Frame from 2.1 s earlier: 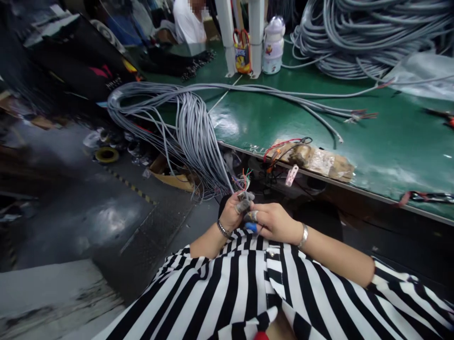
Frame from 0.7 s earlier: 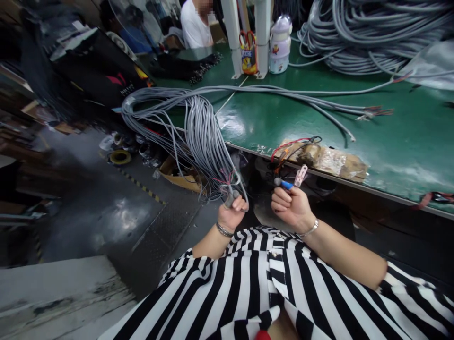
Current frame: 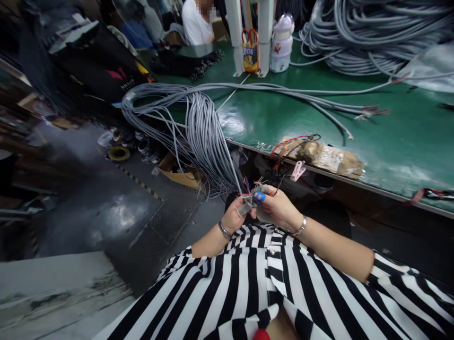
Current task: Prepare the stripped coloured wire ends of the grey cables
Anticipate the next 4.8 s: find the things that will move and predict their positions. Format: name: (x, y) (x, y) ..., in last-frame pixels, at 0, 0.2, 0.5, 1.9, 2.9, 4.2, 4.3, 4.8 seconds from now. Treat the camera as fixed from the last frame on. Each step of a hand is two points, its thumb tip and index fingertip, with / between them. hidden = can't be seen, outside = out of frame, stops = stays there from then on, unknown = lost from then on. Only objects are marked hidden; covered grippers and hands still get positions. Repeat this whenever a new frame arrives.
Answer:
grey cable with stripped coloured wire ends: (246, 196) (247, 198) (247, 195) (246, 203) (240, 197) (264, 206) (270, 206) (280, 203)
left hand: (250, 205)/(253, 206) (259, 212)/(250, 191) (253, 198)/(249, 195) (227, 208)/(233, 212) (239, 204)/(246, 210) (265, 209)/(266, 207) (268, 209)/(268, 208) (273, 204)/(273, 205)
right hand: (256, 195)/(257, 195) (257, 194)/(258, 193) (258, 193)/(261, 194) (257, 193)/(260, 198) (277, 183)/(275, 191) (301, 199)/(300, 210) (314, 200)/(312, 208) (311, 202)/(321, 209)

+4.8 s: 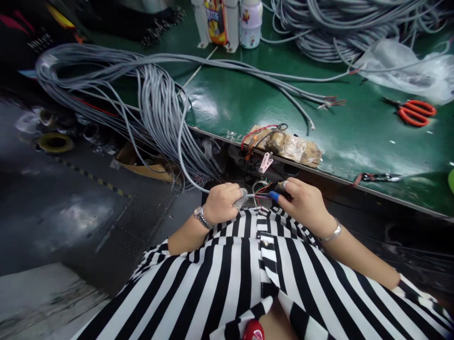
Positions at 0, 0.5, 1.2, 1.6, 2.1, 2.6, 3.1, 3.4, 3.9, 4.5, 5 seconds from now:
grey cable with stripped coloured wire ends: (250, 195) (248, 194) (246, 194) (245, 193) (248, 196) (250, 195) (251, 195) (251, 196) (250, 194) (241, 183) (233, 188)
left hand: (242, 197)/(243, 198) (238, 196)/(239, 198) (236, 197)/(238, 197) (236, 197)/(237, 198) (237, 200)/(239, 200) (254, 195)/(256, 195) (258, 194)/(253, 195) (257, 197)/(253, 194) (252, 190)/(248, 189) (244, 178)/(241, 181) (235, 189)/(238, 188)
right hand: (276, 193)/(285, 198) (275, 190)/(285, 196) (271, 190)/(280, 196) (269, 190)/(280, 195) (261, 189)/(265, 193) (259, 192)/(263, 193) (258, 192)/(263, 194) (258, 194)/(263, 196) (258, 195)/(259, 197) (261, 211)/(263, 207) (240, 193)/(241, 178)

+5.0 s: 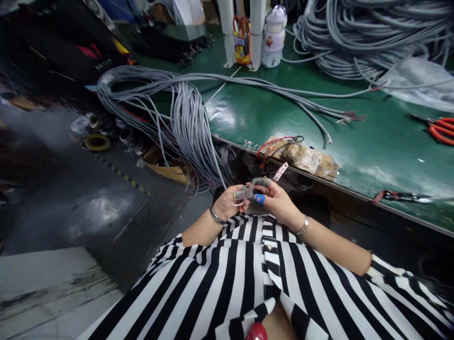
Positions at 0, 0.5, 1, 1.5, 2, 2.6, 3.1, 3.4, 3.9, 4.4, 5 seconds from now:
grey cable with stripped coloured wire ends: (248, 193) (246, 195) (254, 197) (248, 193) (249, 200) (252, 204) (225, 182) (235, 195) (256, 209) (261, 193) (269, 182)
left hand: (249, 194)/(251, 193) (244, 196)/(247, 188) (259, 202)/(257, 192) (241, 185)/(240, 186) (240, 193)/(243, 199) (255, 208)/(254, 208) (224, 187)/(232, 195) (236, 201)/(239, 207) (250, 207)/(255, 212) (258, 195)/(263, 192) (266, 185)/(271, 181)
right hand: (254, 198)/(255, 184) (254, 186)/(259, 182) (258, 184)/(264, 181) (258, 186)/(260, 182) (263, 185)/(271, 186) (265, 184)/(271, 190) (254, 199)/(254, 205) (247, 196)/(239, 186) (276, 203)/(271, 207) (296, 181)/(288, 192) (287, 165)/(281, 176)

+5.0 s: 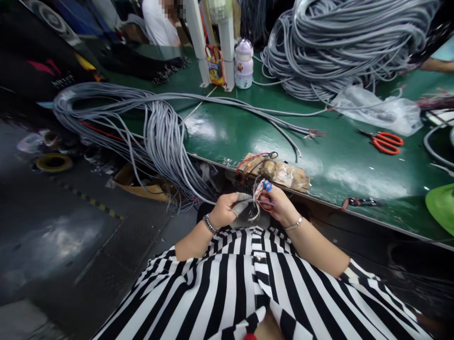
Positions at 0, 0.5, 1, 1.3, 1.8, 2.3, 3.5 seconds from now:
grey cable with stripped coloured wire ends: (250, 200) (249, 201) (252, 202) (247, 224) (240, 214) (242, 215) (221, 202)
left hand: (247, 204)/(252, 199) (247, 204)/(252, 200) (250, 206)/(255, 203) (244, 226)/(250, 222) (237, 220)/(242, 211) (238, 220)/(242, 212) (220, 207)/(222, 202)
right hand: (264, 183)/(260, 193) (268, 178)/(257, 193) (270, 176)/(259, 192) (274, 183)/(262, 194) (257, 210)/(256, 206) (251, 215)/(252, 205) (255, 211)/(257, 212)

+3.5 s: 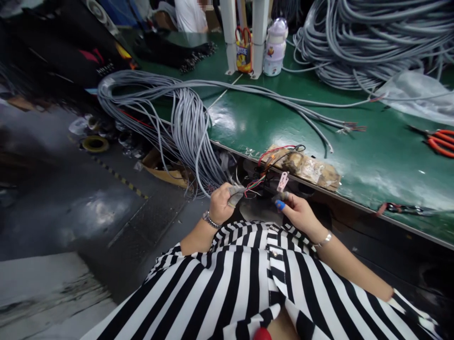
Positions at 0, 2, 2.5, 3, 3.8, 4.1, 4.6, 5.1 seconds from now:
grey cable with stripped coloured wire ends: (241, 191) (232, 196) (233, 195) (230, 195) (236, 209) (243, 218) (248, 202) (266, 202)
left hand: (240, 195)/(242, 190) (232, 197)/(234, 202) (232, 197)/(234, 201) unknown
right hand: (275, 204)/(277, 205) (245, 196)/(243, 175) (246, 198)/(241, 175) (244, 209)/(231, 185) (243, 211)/(243, 209) (243, 206)/(254, 210) (286, 190)/(280, 207) (280, 198)/(276, 208)

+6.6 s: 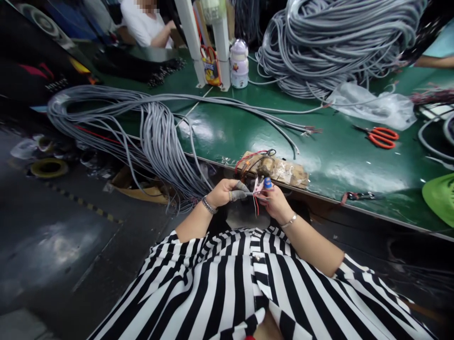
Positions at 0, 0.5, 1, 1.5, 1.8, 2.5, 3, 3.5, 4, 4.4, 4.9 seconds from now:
grey cable with stripped coloured wire ends: (248, 194) (251, 197) (250, 198) (251, 197) (252, 198) (239, 212) (248, 197) (252, 198) (241, 222) (222, 201) (247, 196)
left hand: (248, 195)/(247, 194) (250, 199)/(249, 198) (248, 199)/(247, 198) (250, 198)/(248, 198) (250, 199)/(248, 200) (236, 212)/(238, 211) (246, 198)/(246, 197) (250, 199)/(248, 200) (239, 221)/(240, 220) (220, 206)/(225, 210) (249, 201)/(247, 196)
right hand: (266, 178)/(261, 191) (265, 177)/(261, 189) (267, 177)/(265, 191) (266, 178)/(264, 191) (269, 177)/(259, 190) (270, 181)/(258, 193) (264, 181)/(260, 190) (264, 177)/(257, 190) (272, 181)/(257, 193) (261, 191)/(255, 199) (270, 178)/(258, 190)

